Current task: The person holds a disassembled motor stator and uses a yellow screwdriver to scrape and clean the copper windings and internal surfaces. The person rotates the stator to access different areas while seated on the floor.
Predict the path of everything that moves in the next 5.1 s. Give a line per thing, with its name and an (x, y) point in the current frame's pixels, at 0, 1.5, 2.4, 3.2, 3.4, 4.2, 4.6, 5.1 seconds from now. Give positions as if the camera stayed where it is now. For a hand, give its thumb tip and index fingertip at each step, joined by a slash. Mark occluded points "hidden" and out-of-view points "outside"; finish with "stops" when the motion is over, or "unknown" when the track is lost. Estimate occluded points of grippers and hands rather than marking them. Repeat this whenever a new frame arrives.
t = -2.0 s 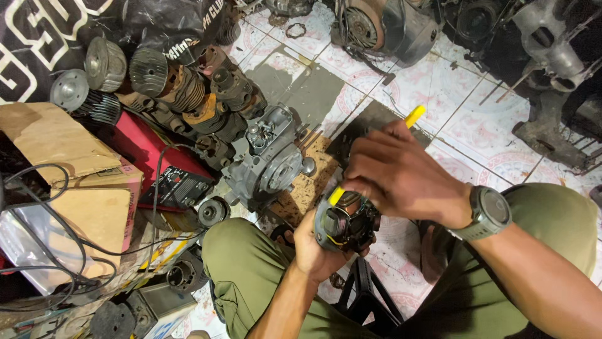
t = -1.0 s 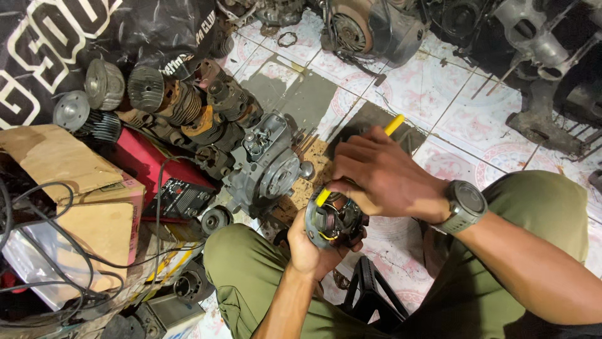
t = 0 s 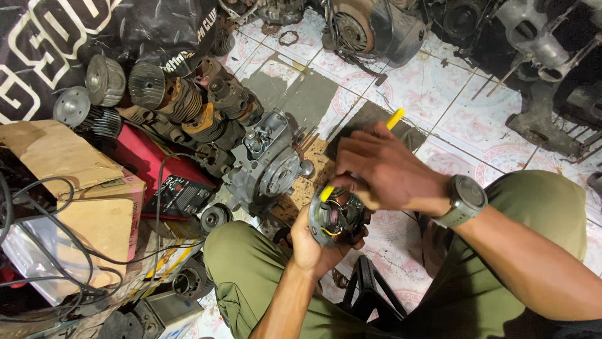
yellow-handled cleaning brush: (362, 155) (357, 163) (360, 157) (352, 168) (359, 157) (360, 158) (359, 159) (352, 171)
right hand: (330, 193)/(347, 190) (328, 200)/(346, 192) (330, 193)/(346, 187) (328, 213)/(347, 205) (329, 194)/(346, 188) (333, 203)/(341, 198) (332, 203)/(341, 201) (334, 209)/(334, 211)

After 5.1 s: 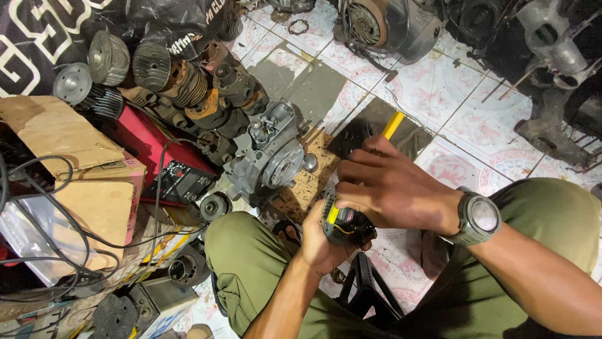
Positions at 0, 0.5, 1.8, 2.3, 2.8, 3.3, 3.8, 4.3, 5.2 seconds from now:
right hand: (343, 205)/(343, 208) (360, 193)/(352, 202) (338, 205)/(335, 206) (344, 199)/(340, 204) (359, 197)/(345, 199) (346, 205)/(335, 209) (349, 206)/(341, 208) (347, 193)/(345, 196) (352, 201)/(340, 214)

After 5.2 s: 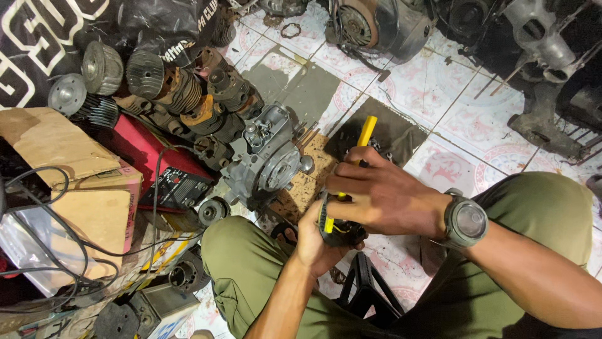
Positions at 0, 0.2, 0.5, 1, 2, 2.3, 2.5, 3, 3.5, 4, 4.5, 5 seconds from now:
round motor stator with copper coils: (342, 229) (344, 221) (342, 220) (340, 221) (344, 218) (343, 219) (343, 221) (344, 221) (344, 220) (342, 220) (343, 220) (341, 210)
yellow-handled cleaning brush: (351, 174) (359, 157) (357, 158) (359, 163) (366, 152) (361, 158) (360, 165) (361, 159) (364, 157) (361, 161) (363, 153) (381, 146)
left hand: (326, 203)/(359, 211) (329, 204)/(355, 215) (326, 204)/(354, 214) (326, 205)/(349, 214) (327, 201)/(360, 210) (324, 202)/(357, 213) (332, 205)/(350, 217) (328, 200)/(355, 214) (327, 201)/(348, 204) (324, 201)/(355, 217) (327, 200)/(361, 210) (305, 190)/(360, 194)
right hand: (345, 201)/(333, 214) (354, 193)/(335, 197) (339, 195)/(335, 198) (335, 199)/(336, 202) (356, 190)/(342, 193) (351, 195)/(340, 200) (341, 203)/(335, 204) (351, 192)/(338, 200) (361, 187)/(344, 197) (348, 193)/(337, 197) (355, 185)/(341, 193) (339, 173)/(349, 167)

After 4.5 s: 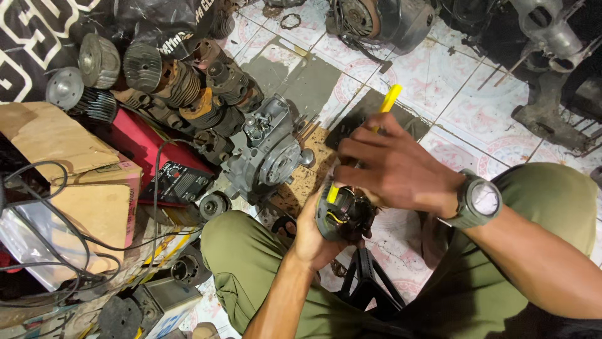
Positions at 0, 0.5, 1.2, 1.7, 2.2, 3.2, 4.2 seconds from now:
round motor stator with copper coils: (344, 213) (342, 203) (302, 185) (295, 187) (289, 189) (281, 191) (276, 194)
yellow-handled cleaning brush: (364, 144) (382, 137) (352, 216) (353, 216) (347, 214) (346, 209) (351, 194)
left hand: (327, 193)/(362, 203) (305, 183)/(361, 186) (257, 186)/(324, 159) (254, 190)/(287, 157) (252, 196)/(278, 157) (241, 203)/(255, 166) (234, 207)/(255, 160)
right hand: (355, 178)/(341, 185) (339, 165)/(350, 159) (335, 218)/(333, 219) (336, 237)/(331, 232) (332, 229)/(322, 226) (324, 228)/(329, 231) (328, 221)/(329, 221)

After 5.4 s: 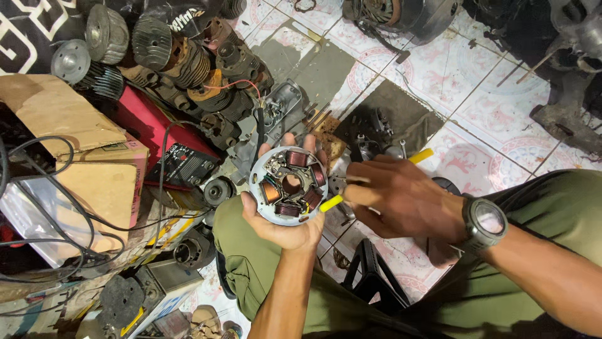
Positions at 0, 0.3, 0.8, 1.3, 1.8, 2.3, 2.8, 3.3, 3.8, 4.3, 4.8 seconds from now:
yellow-handled cleaning brush: (376, 180) (375, 180) (368, 189) (381, 178) (371, 190) (376, 180) (368, 191) (374, 181) (368, 190) (370, 187) (377, 181)
right hand: (347, 207)/(350, 205) (350, 208)/(351, 205) (342, 220)/(342, 218) (354, 203)/(357, 204) (344, 220)/(345, 219) (349, 205)/(356, 206) (343, 218)/(350, 218) (349, 210)/(352, 207) (343, 221)/(349, 218) (350, 217)/(351, 214) (358, 206)/(356, 209)

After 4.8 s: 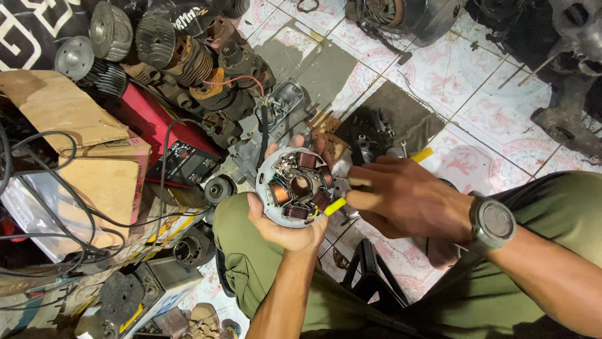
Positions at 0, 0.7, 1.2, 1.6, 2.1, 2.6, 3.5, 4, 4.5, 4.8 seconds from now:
yellow-handled cleaning brush: (378, 181) (373, 182) (366, 193) (372, 184) (373, 184) (381, 175) (390, 187) (396, 187) (390, 192) (390, 195)
left hand: (253, 199)/(275, 152) (250, 197)/(275, 151) (253, 199)/(275, 151) (250, 199)/(274, 151) (251, 197)/(277, 151) (248, 195)/(277, 149) (244, 197)/(274, 150) stops
right hand: (358, 205)/(357, 208) (355, 217)/(346, 209) (351, 214)/(345, 221) (348, 224)/(347, 211) (342, 222)/(344, 212) (356, 205)/(358, 208) (355, 216)/(356, 208) (359, 199)/(379, 208) (355, 209)/(364, 210) (355, 215)/(364, 210)

